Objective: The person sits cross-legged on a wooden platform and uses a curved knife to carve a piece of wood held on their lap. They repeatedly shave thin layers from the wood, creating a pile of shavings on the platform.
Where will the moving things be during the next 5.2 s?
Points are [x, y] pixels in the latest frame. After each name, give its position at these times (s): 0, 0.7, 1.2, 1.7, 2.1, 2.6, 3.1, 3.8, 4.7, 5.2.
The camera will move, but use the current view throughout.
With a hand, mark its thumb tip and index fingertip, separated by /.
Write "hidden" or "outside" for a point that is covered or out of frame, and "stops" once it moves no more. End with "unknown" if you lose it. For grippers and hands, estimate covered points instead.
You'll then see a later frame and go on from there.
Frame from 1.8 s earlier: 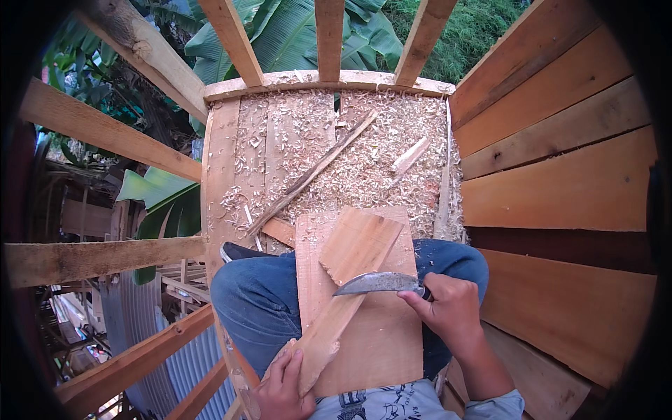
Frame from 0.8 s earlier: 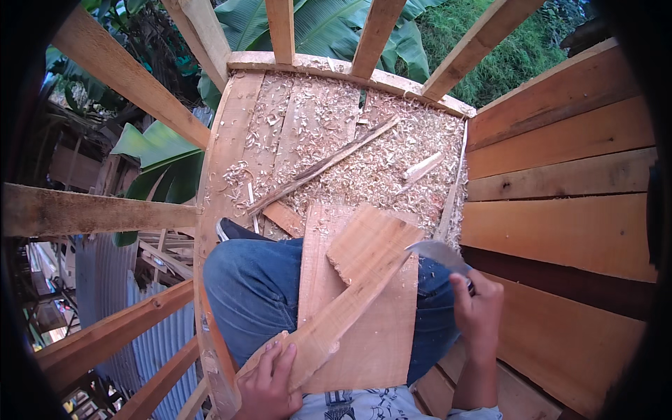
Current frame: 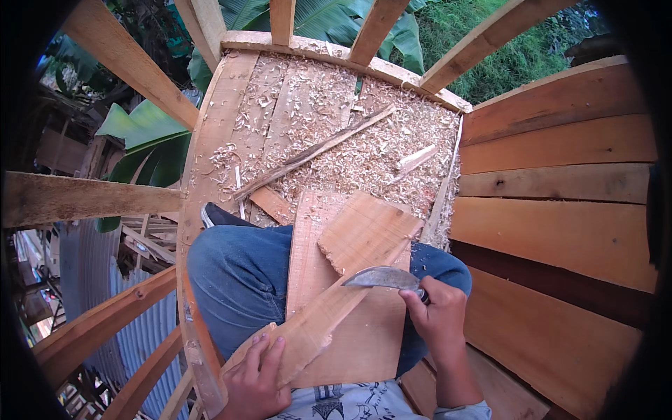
curved knife: [394, 278] [401, 263] [389, 275] [328, 258] [432, 197] [364, 222] [343, 247] [386, 164] [401, 165] [448, 175]
carved wood piece with a wide end: [328, 309] [329, 305] [319, 284] [287, 271] [292, 279] [294, 275] [292, 276] [300, 275] [281, 321] [306, 311]
left hand: [279, 375]/[280, 339] [281, 373]/[280, 339] [260, 365]/[261, 333] [246, 351]/[243, 326] [250, 358]/[248, 328] [256, 357]/[251, 327] [256, 357]/[253, 328] [265, 356]/[261, 325] [266, 372]/[261, 325] [286, 356]/[283, 316]
right hand: [395, 294]/[423, 301] [401, 283]/[426, 288] [378, 287]/[398, 292] [340, 274]/[370, 281] [423, 220]/[430, 241] [373, 240]/[392, 256] [351, 257]/[382, 264] [393, 183]/[389, 196] [409, 190]/[402, 209] [443, 196]/[430, 219]

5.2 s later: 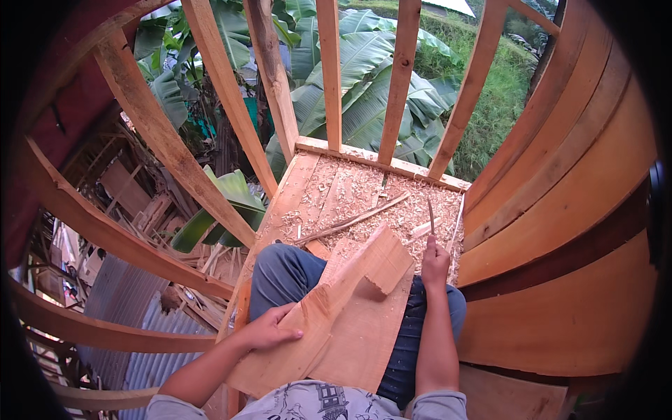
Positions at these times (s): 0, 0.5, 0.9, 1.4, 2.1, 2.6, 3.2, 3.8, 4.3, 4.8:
curved knife: [432, 223] [376, 284] [408, 268] [384, 279] [429, 257] [408, 267] [415, 267] [375, 291] [387, 282] [371, 288]
carved wood piece with a wide end: [327, 303] [338, 316] [342, 313] [347, 312] [349, 309] stops
left hand: [304, 334]/[310, 310] [319, 336]/[327, 317] [323, 334]/[330, 313] [321, 335]/[328, 315] [314, 337]/[321, 317] stops
right hand: [428, 236]/[425, 259] [382, 292]/[399, 305] [410, 277]/[424, 293] [393, 287]/[406, 301] [432, 266]/[442, 287] [407, 288]/[416, 290] [418, 283]/[428, 302] [390, 299]/[408, 316] [394, 293]/[411, 312] [377, 296]/[400, 311]

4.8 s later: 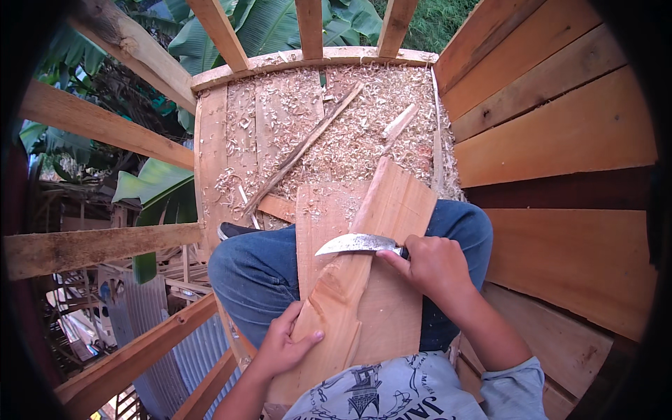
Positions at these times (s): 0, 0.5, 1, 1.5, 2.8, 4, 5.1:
curved knife: [368, 244] [412, 188] [391, 195] [400, 185] [376, 256] [396, 239] [382, 262]
carved wood piece with a wide end: [344, 277] [343, 276] [345, 276] [346, 277] [358, 276] [362, 274] [371, 280]
left hand: [323, 333]/[318, 306] [323, 332]/[317, 303] [322, 333]/[316, 306] [323, 334]/[316, 308] [330, 362]/[317, 336] [335, 364]/[324, 338] [341, 370]/[328, 342]
right hand: [382, 255]/[416, 259] [420, 213]/[448, 226] [405, 210]/[435, 223] [413, 201]/[441, 218] [385, 270]/[422, 265] [412, 242]/[440, 250] [397, 269]/[422, 267]

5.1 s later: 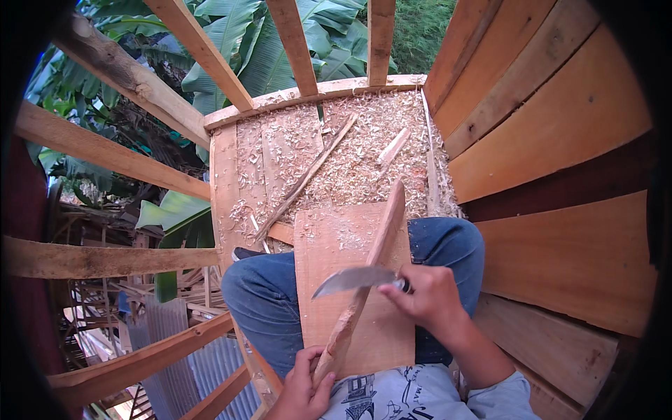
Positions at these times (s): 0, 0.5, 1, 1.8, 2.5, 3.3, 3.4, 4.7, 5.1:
curved knife: [368, 277] [437, 199] [400, 240] [447, 217] [452, 244] [392, 311] [416, 284] [421, 273] [399, 297]
carved wood piece with a wide end: [360, 294] [365, 292] [363, 288] [379, 289] [382, 290] [387, 293] [386, 293] [356, 284] [378, 291]
left hand: [332, 375]/[321, 350] [337, 377]/[327, 352] [335, 374]/[325, 349] [342, 379]/[334, 354] [343, 381]/[335, 355] [345, 382]/[338, 356] [346, 382]/[341, 358] [328, 380]/[324, 347] [344, 387]/[343, 342]
right hand: [380, 282]/[408, 281] [435, 224]/[453, 243] [406, 250]/[434, 258] [445, 243]/[470, 257] [450, 264]/[469, 275] [407, 314]/[434, 315] [425, 290]/[448, 297] [424, 294]/[441, 296] [405, 307]/[431, 309]

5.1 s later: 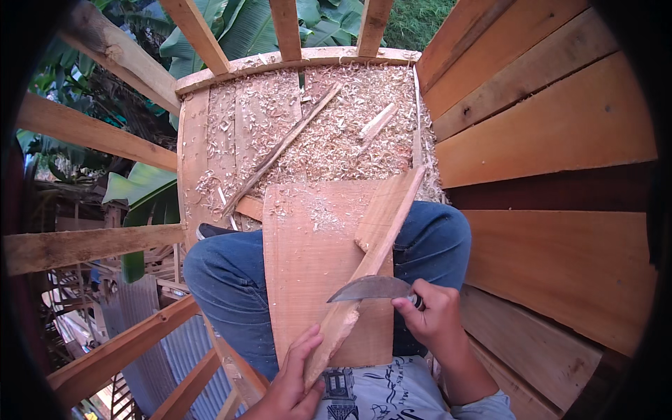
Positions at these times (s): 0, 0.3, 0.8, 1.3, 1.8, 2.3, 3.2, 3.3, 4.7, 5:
curved knife: [382, 287] [435, 215] [406, 263] [395, 292] [464, 212] [426, 255] [457, 227] [445, 246] [380, 291] [392, 256]
carved wood piece with a wide end: [360, 279] [364, 280] [367, 280] [374, 283] [370, 291] [370, 290] [369, 287] [370, 287] [367, 281] [362, 278]
right hand: [388, 299]/[415, 302] [433, 232]/[447, 258] [399, 278]/[432, 282] [401, 306]/[433, 307] [465, 233]/[484, 259] [422, 269]/[457, 277] [453, 245]/[467, 267] [436, 268]/[453, 283] [381, 300]/[409, 298] [385, 268]/[419, 266]

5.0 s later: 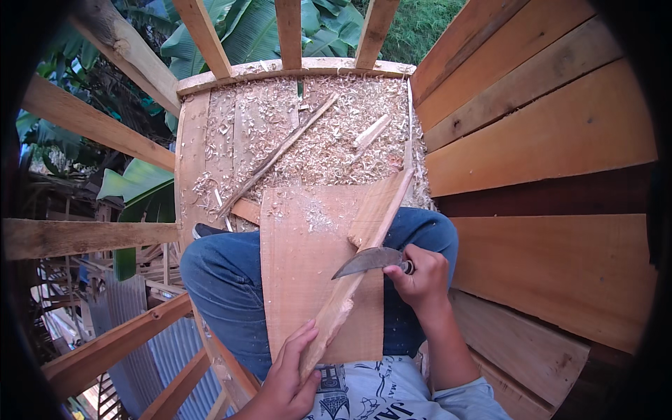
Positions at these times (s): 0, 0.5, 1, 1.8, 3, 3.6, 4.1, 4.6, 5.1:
curved knife: [380, 258] [389, 228] [383, 252] [371, 262] [394, 146] [407, 140] [408, 146] [393, 230] [398, 251]
carved wood piece with a wide end: [352, 278] [346, 273] [342, 273] [344, 276] [331, 263] [344, 262] [342, 261] [345, 268] [336, 297]
left hand: [314, 374]/[314, 331] [309, 375]/[308, 332] [311, 372]/[306, 329] [309, 365]/[308, 327] [306, 366]/[302, 314] [310, 358]/[308, 312] [310, 356]/[312, 307] [317, 355]/[321, 302] [334, 354]/[330, 305]
right hand: [374, 268]/[406, 268] [388, 245]/[402, 261] [387, 264]/[413, 270] [381, 268]/[401, 267] [392, 169]/[399, 185] [399, 164]/[406, 180] [402, 169]/[410, 182] [399, 239]/[408, 249] [400, 250]/[419, 249]

